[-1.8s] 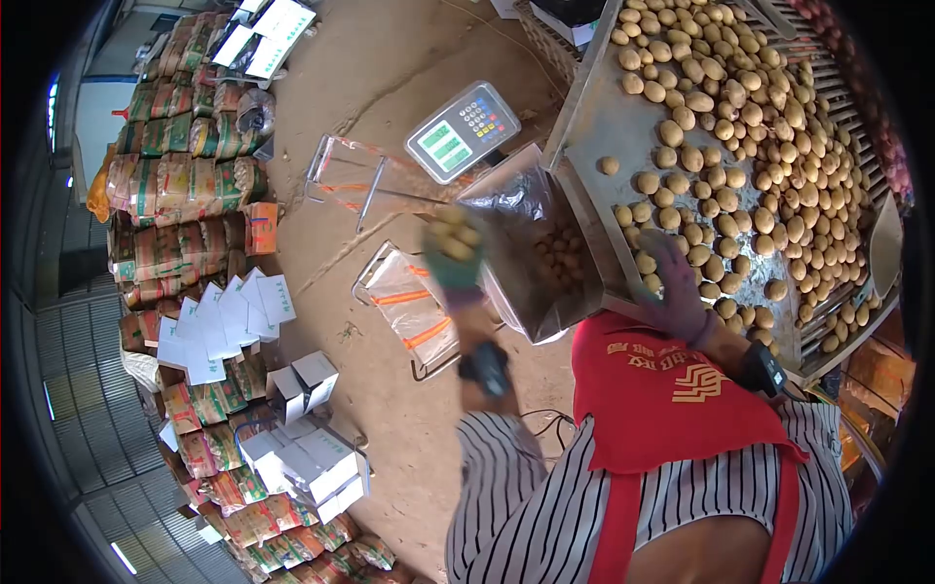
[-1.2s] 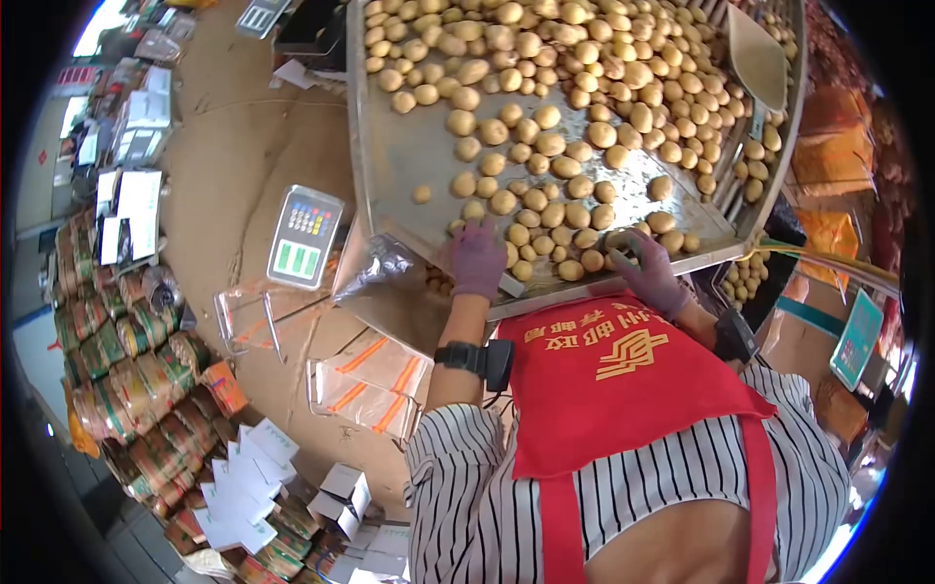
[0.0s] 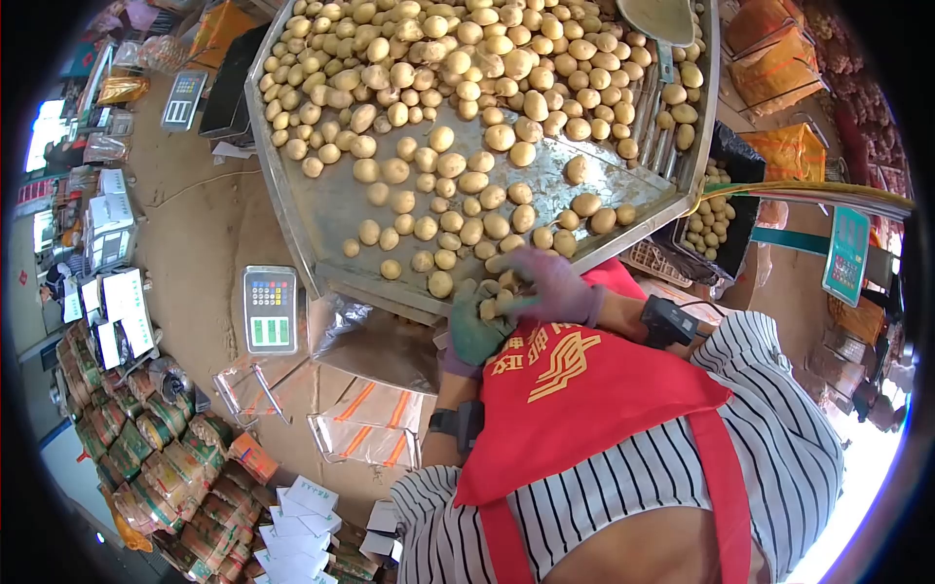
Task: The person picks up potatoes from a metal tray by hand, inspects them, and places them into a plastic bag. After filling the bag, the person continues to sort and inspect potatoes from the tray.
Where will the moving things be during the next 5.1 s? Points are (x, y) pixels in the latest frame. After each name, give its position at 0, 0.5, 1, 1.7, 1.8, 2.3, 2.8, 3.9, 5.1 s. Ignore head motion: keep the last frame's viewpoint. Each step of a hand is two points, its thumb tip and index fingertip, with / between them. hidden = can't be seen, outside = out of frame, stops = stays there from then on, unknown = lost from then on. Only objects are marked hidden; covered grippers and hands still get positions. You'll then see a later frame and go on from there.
handful of small potatoes: (500, 296) (328, 400) hidden hidden hidden hidden hidden hidden hidden
round yellow potato: hidden hidden hidden (480, 273) (473, 274) (491, 274) (463, 292) hidden hidden
handful of brownish potatoes: hidden hidden hidden hidden hidden hidden hidden (567, 241) (589, 247)
left hand: (488, 293)/(499, 283) (311, 408)/(314, 403) (409, 313)/(390, 297) (472, 274)/(474, 250) (484, 286)/(476, 255) (510, 290)/(488, 250) (464, 275)/(468, 266) (493, 243)/(480, 224) (523, 161)/(507, 130)
right hand: (510, 300)/(505, 265) (604, 213)/(611, 190) (596, 224)/(599, 208) (580, 255)/(582, 232) (608, 230)/(619, 205) (572, 239)/(569, 224) (546, 253)/(535, 243) (570, 230)/(554, 226) (590, 224)/(576, 225)

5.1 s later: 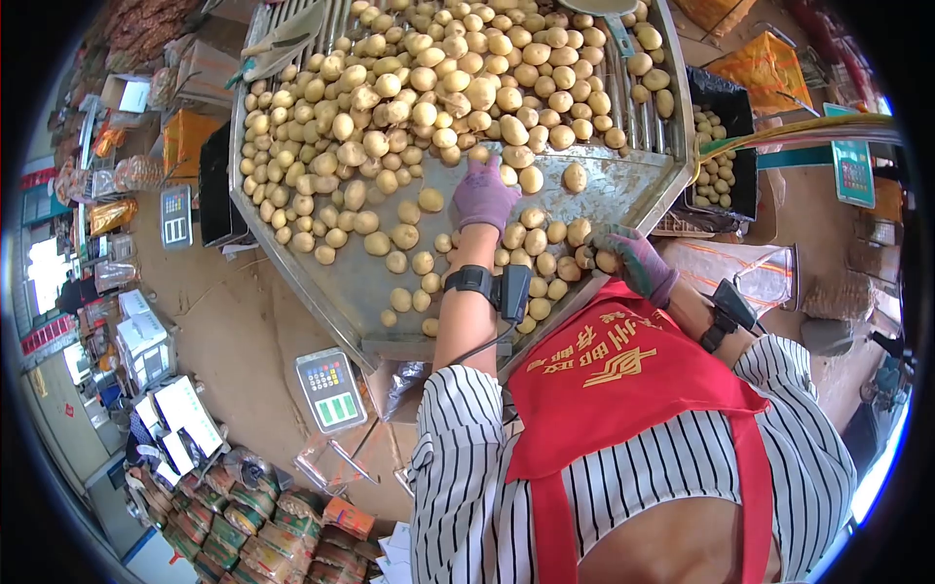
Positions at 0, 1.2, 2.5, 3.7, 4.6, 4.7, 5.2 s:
handful of brownish potatoes: (606, 258) (665, 269) (650, 252) (699, 284) hidden hidden hidden
small yellow potato: hidden hidden hidden (682, 250) (621, 303) (574, 332) (498, 443)
left hand: (519, 190)/(494, 163) (671, 212)/(667, 212) (545, 165)/(535, 156) (707, 233)/(704, 225) (643, 299)/(639, 290) (596, 301)/(587, 284) (494, 436)/(493, 433)
right hand: (600, 237)/(588, 240) (664, 244)/(653, 249) (643, 226)/(634, 230) (703, 256)/(685, 247) (664, 244)/(661, 226) (632, 254)/(635, 230) (605, 279)/(590, 247)

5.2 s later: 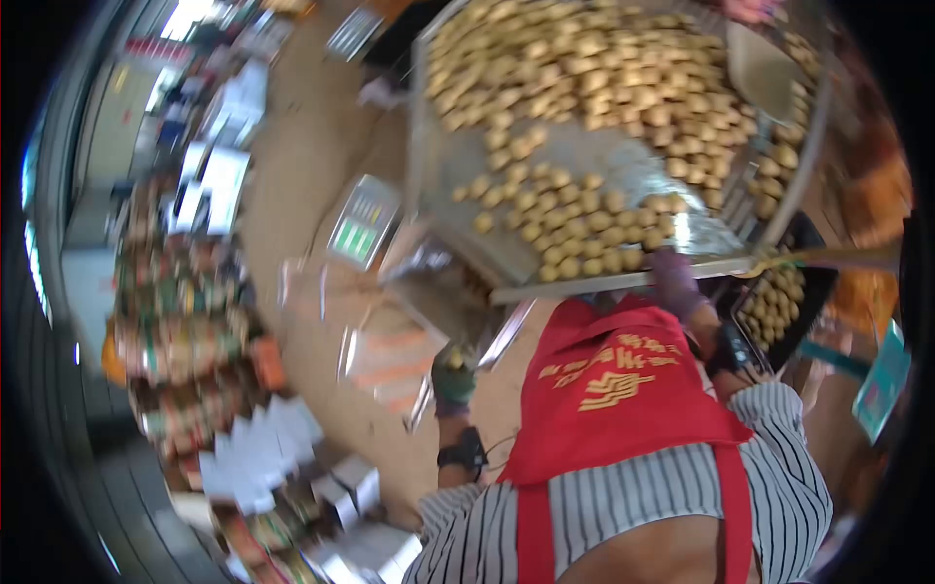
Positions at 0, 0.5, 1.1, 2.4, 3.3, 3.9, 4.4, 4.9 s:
small yellow potato: (456, 358) (377, 406) hidden hidden hidden hidden hidden hidden
handful of yellow potatoes: hidden hidden hidden hidden (591, 210) (604, 204) (621, 212) (628, 227)
left hand: (458, 348)/(459, 348) (359, 401)/(374, 396) (551, 210)/(537, 179) (518, 167)/(512, 165) (527, 148)/(547, 149) (516, 146)/(507, 142) (472, 88)/(460, 72) (505, 145)/(522, 144)
right hand: (640, 298)/(647, 265) (642, 297)/(651, 272) (647, 278)/(659, 265) (601, 205)/(594, 211) (584, 183)/(570, 189) (614, 172)/(586, 181) (633, 182)/(604, 184) (645, 202)/(615, 202)

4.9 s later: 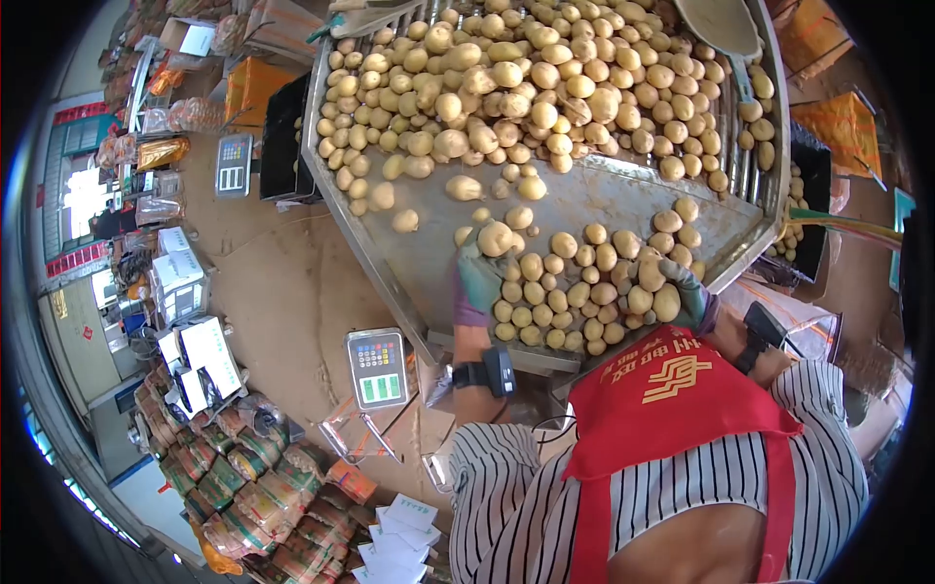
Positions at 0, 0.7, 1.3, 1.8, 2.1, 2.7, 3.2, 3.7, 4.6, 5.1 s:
handful of yellow potatoes: (660, 291) (804, 282) hidden hidden hidden hidden hidden hidden hidden hidden
round yellow potato: hidden hidden hidden (616, 254) (640, 245) hidden hidden hidden hidden hidden
handful of yellow potatoes: hidden hidden hidden hidden hidden hidden hidden (688, 243) (712, 273) (763, 303)
left hand: (479, 242)/(493, 227) (527, 256)/(526, 257) (583, 229)/(567, 217) (595, 274)/(588, 240) (542, 261)/(534, 254) (542, 130)/(527, 127) (530, 129)/(510, 118) (601, 131)/(589, 96) (537, 159)/(513, 133) (563, 201)/(574, 198)
right hand: (669, 255)/(633, 262) (811, 277)/(806, 264) (732, 280)/(715, 272) (618, 277)/(610, 234) (634, 256)/(622, 234) (638, 246)/(628, 235) (642, 242)/(640, 228) (702, 212)/(688, 225) (731, 245)/(687, 242) (783, 289)/(758, 277)

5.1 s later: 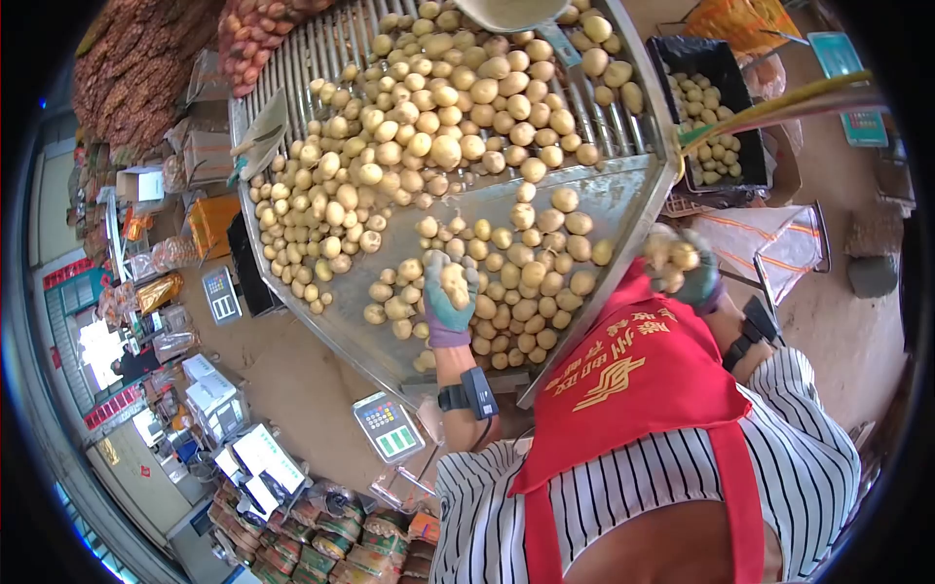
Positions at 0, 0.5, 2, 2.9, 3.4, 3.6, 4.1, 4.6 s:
handful of yellow potatoes: (671, 258) (786, 250) hidden hidden hidden hidden hidden hidden
oblong yellow potato: (454, 285) hidden (797, 265) hidden hidden hidden hidden hidden
handful of potatoes with a pear-shaped one: hidden hidden hidden (497, 364) (475, 355) (479, 370) stops
left hand: (432, 257)/(442, 249) (530, 206)/(513, 201) (474, 233)/(469, 218) (462, 343)/(490, 325) (451, 349)/(456, 330) (447, 347)/(454, 329) (438, 342)/(448, 322) (427, 329)/(439, 309)
right hand: (691, 232)/(654, 235) (786, 257)/(794, 238) (800, 258)/(797, 252) (440, 221)/(423, 211) (437, 305)/(426, 286) (444, 299)/(431, 294) (422, 307)/(412, 295) (467, 343)/(454, 326)

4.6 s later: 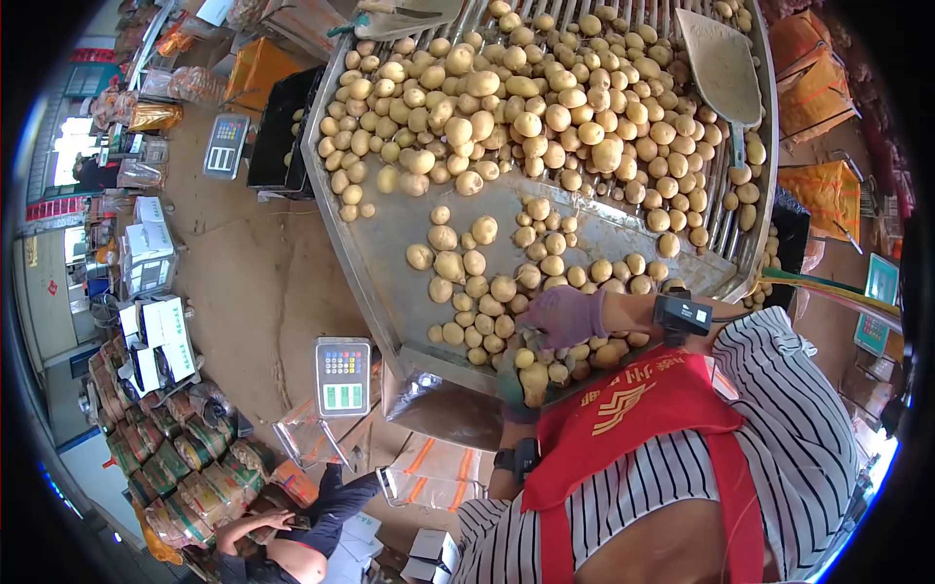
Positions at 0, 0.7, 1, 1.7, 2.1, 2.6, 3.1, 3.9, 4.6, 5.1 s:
handful of potatoes with a pear-shaped one: (533, 378) (524, 381) (544, 415) (441, 496) hidden hidden hidden hidden hidden hidden
large yellow potato: hidden hidden hidden hidden hidden hidden hidden hidden (468, 325) (496, 334)
left hand: (502, 305)/(519, 292) (493, 348)/(510, 331) (506, 394)/(517, 375) (432, 500)/(425, 491) (442, 260)/(420, 248) (426, 181)/(392, 162) (417, 181)/(394, 153) (433, 164)/(429, 163) (469, 300)/(482, 265) (489, 302)/(486, 267)
right hand: (538, 340)/(525, 316) (505, 344)/(482, 304) (532, 425)/(504, 396) (550, 455)/(529, 437) (602, 391)/(599, 369) (623, 353)/(624, 333) (618, 324)/(617, 305) (584, 290)/(582, 274) (473, 246)/(460, 219) (449, 147)/(436, 116)

